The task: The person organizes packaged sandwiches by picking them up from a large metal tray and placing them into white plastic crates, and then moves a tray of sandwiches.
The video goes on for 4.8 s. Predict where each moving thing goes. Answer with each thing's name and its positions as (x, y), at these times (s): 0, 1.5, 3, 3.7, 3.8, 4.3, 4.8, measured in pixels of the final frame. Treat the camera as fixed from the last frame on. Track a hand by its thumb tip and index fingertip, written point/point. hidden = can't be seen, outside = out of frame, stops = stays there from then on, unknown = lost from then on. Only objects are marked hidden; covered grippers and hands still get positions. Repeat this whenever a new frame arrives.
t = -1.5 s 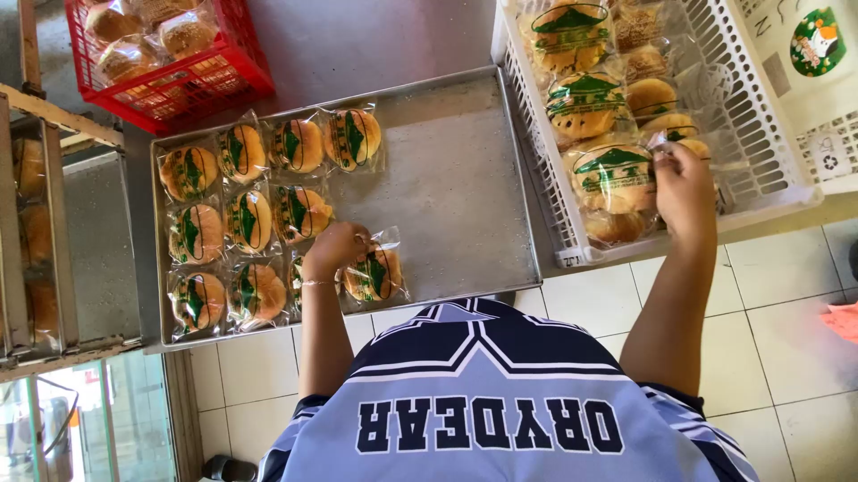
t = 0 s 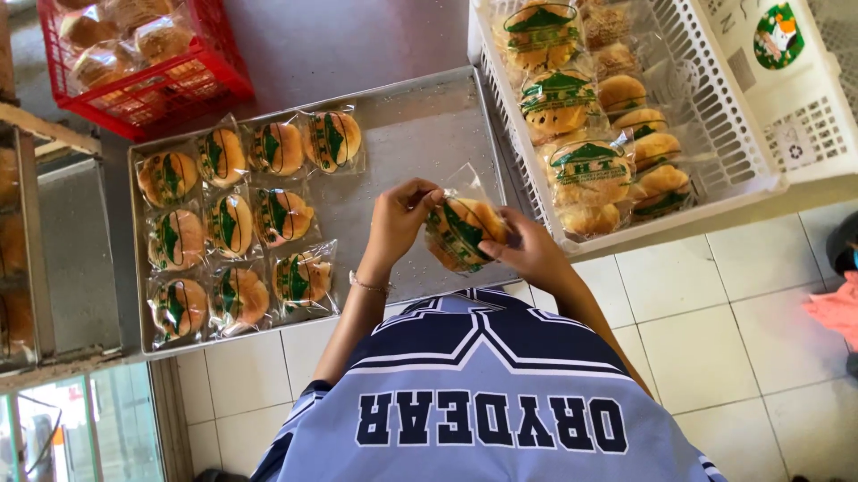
wrapped bun with green label: (464, 233) (660, 215) outside stops
wrapped ridged bun with green label: (303, 280) (303, 280) (303, 280) (321, 272) (325, 275) (333, 272) (386, 216)
left hand: (439, 193)/(441, 195) (629, 228)/(624, 188) (518, 209)/(526, 197) (315, 260)/(301, 260) (322, 263)/(307, 259) (323, 247)/(330, 247) (354, 220)/(356, 226)
right hand: (478, 246)/(484, 215) (686, 234)/(690, 213) outside/(513, 4) (352, 247)/(365, 242) (359, 256)/(364, 244) (362, 237)/(358, 235) (412, 203)/(408, 195)

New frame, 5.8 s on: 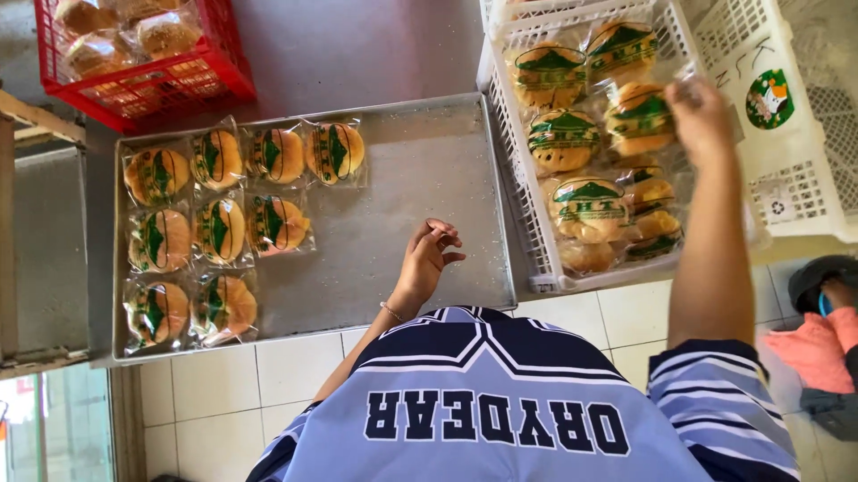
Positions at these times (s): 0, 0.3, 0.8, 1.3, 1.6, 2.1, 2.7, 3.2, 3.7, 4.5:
wrapped bun with green label: (225, 308) (225, 308) (225, 308) (225, 308) (259, 296) (313, 286) (431, 260) (578, 243) (732, 175) (673, 185)
left hand: (437, 231)/(443, 231) (434, 226)/(441, 223) (355, 215)/(360, 214) (263, 252)/(234, 243) (264, 271)/(237, 278) (296, 280)/(287, 291) (398, 267)/(397, 271) (519, 250)/(520, 253) (564, 278)/(574, 265) (510, 255)/(524, 234)
right hand: (667, 86)/(679, 82) (670, 82)/(677, 74) (563, 185)/(548, 170) (397, 269)/(387, 266) (364, 292)/(355, 287) (348, 274)/(352, 257) (462, 257)/(478, 227) (598, 254)/(627, 215) (754, 168)/(790, 142) (718, 163)/(730, 158)

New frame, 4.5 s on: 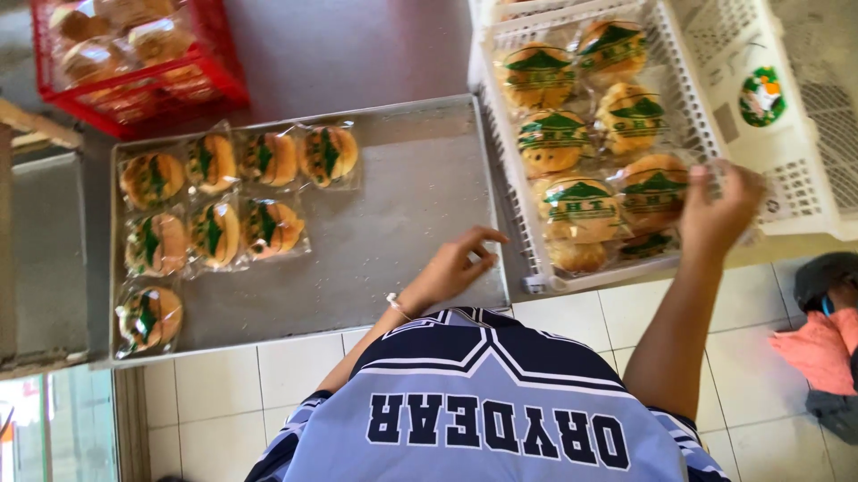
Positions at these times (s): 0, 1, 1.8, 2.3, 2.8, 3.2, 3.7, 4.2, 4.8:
wrapped bun with green label: (653, 191) outside stops
white crate of wrapped buns: (606, 145) (606, 145) (600, 140) (597, 147) (614, 127) (610, 98) (470, 79) (409, 11) outside
left hand: (492, 263)/(504, 242) (300, 219)/(294, 198) (543, 237)/(511, 201) (533, 234)/(511, 203) (530, 225)/(510, 185) (487, 209)/(464, 166) (392, 184)/(378, 147) (322, 43)/(324, 40) outside
right hand: (699, 169)/(711, 164) (543, 215)/(540, 216) (713, 212)/(722, 232) (736, 231)/(717, 207) (783, 217)/(754, 182) (796, 216)/(757, 173) (661, 135)/(616, 116) outside outside

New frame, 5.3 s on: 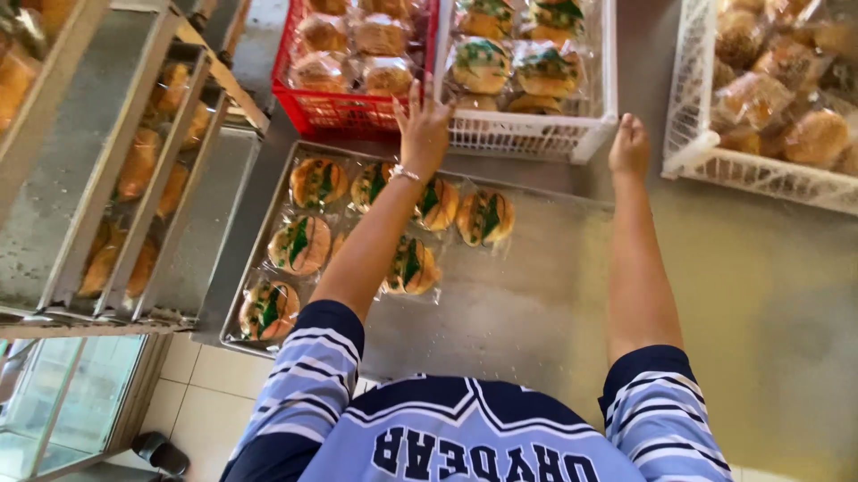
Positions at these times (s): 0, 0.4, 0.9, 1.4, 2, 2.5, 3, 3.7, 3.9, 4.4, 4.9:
white crate of wrapped buns: (523, 64) (530, 95) (506, 126) stops
white crate with round sticker: outside outside outside outside (754, 357) stops
empty clear plastic wrapper: outside outside outside outside outside (733, 296) outside outside stops
wrapped bun with green label: (485, 217) (485, 217) (485, 217) (485, 217) (485, 217) (485, 217) (485, 217) (485, 217) (484, 230) (516, 223) (528, 223)
left hand: (435, 118)/(456, 98) (440, 120)/(450, 100) (430, 134)/(437, 94) (435, 136)/(437, 91) (429, 136)/(432, 89) (469, 263)/(473, 232) (454, 324)/(454, 299) (460, 307)/(442, 296) (460, 253)/(456, 249) (483, 222)/(484, 220) (495, 216)/(491, 218)
right hand: (630, 116)/(625, 119) (812, 245)/(847, 226) outside (742, 427)/(763, 430) (690, 402)/(671, 389) (718, 304)/(716, 281) outside outside outside (679, 366)/(664, 340) (617, 358)/(612, 336)

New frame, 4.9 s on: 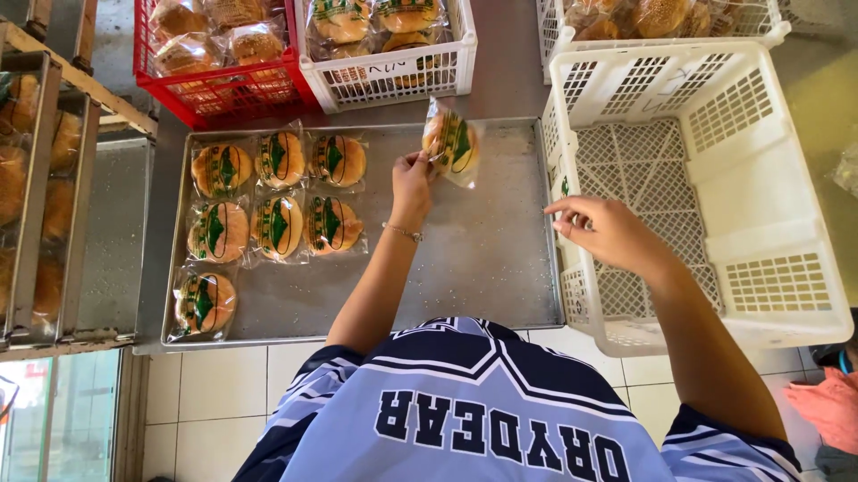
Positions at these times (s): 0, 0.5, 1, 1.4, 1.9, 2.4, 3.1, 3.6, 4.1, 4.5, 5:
wrapped bun with green label: (450, 142) (596, 153) (671, 127) (609, 106) (583, 104) stops
wrapped bun with green label: (332, 225) (332, 225) (332, 225) (332, 225) (332, 225) (332, 225) (366, 252) (491, 107) (661, 161) (690, 154) (646, 128)
left hand: (422, 149)/(421, 153) (559, 207)/(554, 211) (603, 289)/(610, 267) (595, 285)/(620, 269) (609, 281)/(634, 266) (385, 204)/(356, 188) (374, 214)/(372, 212) (452, 119)/(451, 109) (613, 139)/(601, 88) (624, 136)/(623, 127) (585, 140)/(576, 104)
right hand: (555, 228)/(547, 212) (615, 165)/(591, 158) (693, 112)/(692, 109) (620, 102)/(618, 98) (591, 101)/(607, 96) (640, 124)/(657, 119) (567, 186)/(569, 164) (585, 178)/(583, 142) (657, 176)/(656, 153) (667, 172)/(682, 147) (633, 136)/(635, 118)

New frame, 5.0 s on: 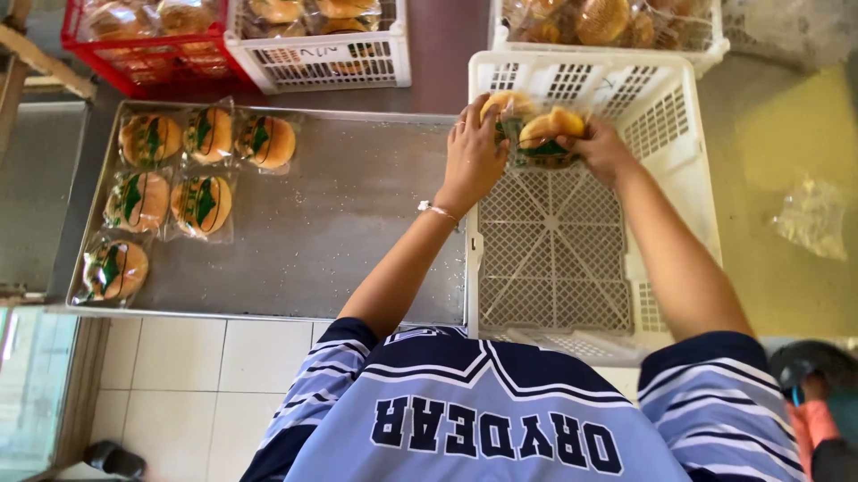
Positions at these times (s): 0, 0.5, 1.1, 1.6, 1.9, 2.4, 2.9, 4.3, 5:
wrapped bun with green label: (550, 138) (518, 130) (532, 126) stops
wrapped bun with green label: (201, 204) (201, 204) (201, 204) (201, 204) (225, 195) (210, 179) (402, 147) (575, 178) (544, 153)
left hand: (507, 146)/(498, 109) (498, 147)/(497, 113) (384, 151)/(373, 126) (218, 236)/(193, 232) (260, 230)/(247, 224) (223, 191)/(217, 189) (370, 127)/(372, 130) (540, 148)/(536, 147) (440, 156)/(437, 139)
right hand: (550, 145)/(556, 128) (510, 129)/(534, 120) (529, 194)/(547, 186) (484, 206)/(479, 191) (481, 207)/(474, 192) (478, 195)/(476, 183) (497, 192)/(507, 167) (610, 155)/(602, 150) (571, 137)/(571, 138)

